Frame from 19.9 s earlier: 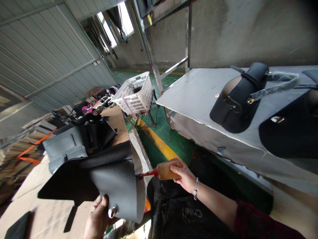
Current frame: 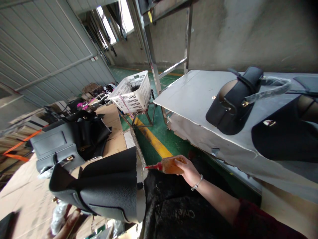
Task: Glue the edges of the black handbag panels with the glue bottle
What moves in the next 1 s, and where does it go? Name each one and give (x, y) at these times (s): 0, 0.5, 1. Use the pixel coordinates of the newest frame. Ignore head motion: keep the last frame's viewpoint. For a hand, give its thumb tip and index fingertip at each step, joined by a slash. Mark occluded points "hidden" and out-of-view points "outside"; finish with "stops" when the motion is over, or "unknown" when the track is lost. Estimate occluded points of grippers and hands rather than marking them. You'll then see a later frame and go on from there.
glue bottle with red nozzle: (170, 165) (168, 172) (170, 180)
right hand: (174, 161)/(173, 161) (170, 164)/(169, 165) (173, 175)/(173, 174)

